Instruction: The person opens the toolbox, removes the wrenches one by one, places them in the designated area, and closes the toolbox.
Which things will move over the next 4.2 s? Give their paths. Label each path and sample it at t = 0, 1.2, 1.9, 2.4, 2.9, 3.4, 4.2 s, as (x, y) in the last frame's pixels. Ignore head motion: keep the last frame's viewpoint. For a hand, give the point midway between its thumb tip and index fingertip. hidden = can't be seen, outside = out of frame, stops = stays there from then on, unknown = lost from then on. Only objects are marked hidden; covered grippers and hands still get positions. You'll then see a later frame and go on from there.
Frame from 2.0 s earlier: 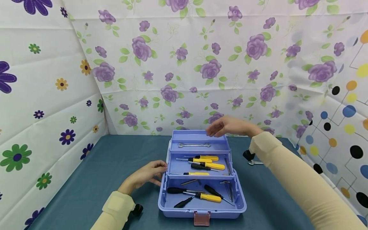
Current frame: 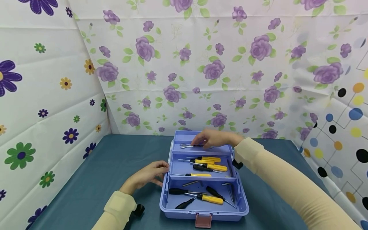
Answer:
silver open-ended wrench: (196, 146) (197, 148) (196, 146) (198, 146) (199, 146) (203, 143) (212, 138)
right hand: (195, 146) (194, 146) (195, 144) (194, 144) (196, 143) (199, 141) (207, 136)

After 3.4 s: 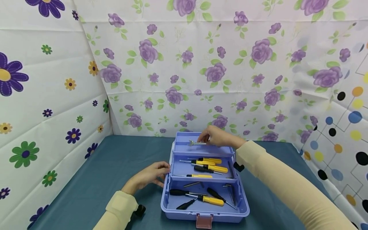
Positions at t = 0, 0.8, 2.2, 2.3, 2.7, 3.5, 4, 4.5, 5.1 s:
silver open-ended wrench: (205, 144) (213, 139) (236, 139) (238, 140) (246, 142) (263, 153) (271, 165) (272, 172) (271, 175)
right hand: (200, 142) (208, 138) (229, 137) (231, 138) (239, 140) (255, 150) (263, 161) (265, 169) (264, 173)

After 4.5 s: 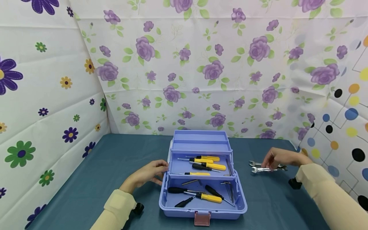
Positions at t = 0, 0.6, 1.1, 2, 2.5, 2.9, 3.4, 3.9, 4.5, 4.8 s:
right hand: (263, 167) (262, 170) (261, 168) (262, 170) (256, 165) (245, 161) (239, 158) (234, 156) (231, 150) (230, 149)

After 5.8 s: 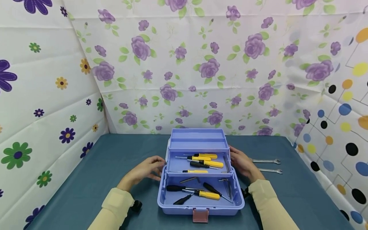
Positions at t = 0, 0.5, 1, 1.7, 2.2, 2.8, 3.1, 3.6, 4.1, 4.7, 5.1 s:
left hand: (164, 161) (160, 147) (164, 145) (167, 147) (168, 147) (168, 146) (168, 145) (167, 142) (166, 140) stops
right hand: (224, 147) (223, 147) (223, 148) (223, 148) (222, 148) (223, 147) (223, 146) (224, 143) (225, 141) (226, 139) (227, 138)

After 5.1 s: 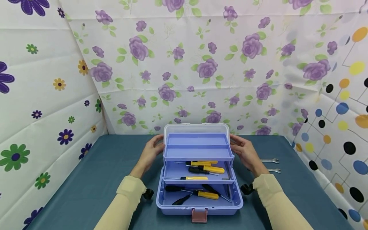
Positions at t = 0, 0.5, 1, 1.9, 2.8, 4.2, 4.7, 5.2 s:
left hand: (164, 139) (163, 138) (162, 138) (161, 137) (161, 139) (165, 137) (172, 139) (171, 139)
right hand: (225, 138) (226, 138) (227, 138) (228, 137) (230, 138) (233, 143) stops

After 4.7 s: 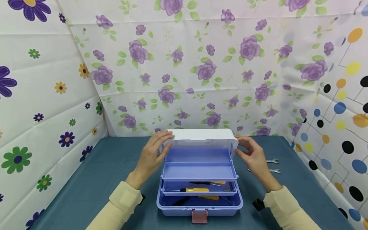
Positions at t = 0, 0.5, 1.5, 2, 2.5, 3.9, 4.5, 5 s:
lavender toolbox with white lid: (200, 173) (200, 174) (199, 174) (199, 175) (199, 176) (200, 181) stops
left hand: (171, 140) (171, 141) (171, 143) (170, 146) (170, 150) (170, 164) (173, 165) (177, 169)
right hand: (232, 144) (233, 145) (231, 143) (224, 144) (223, 149) (226, 164) (226, 172) (227, 177)

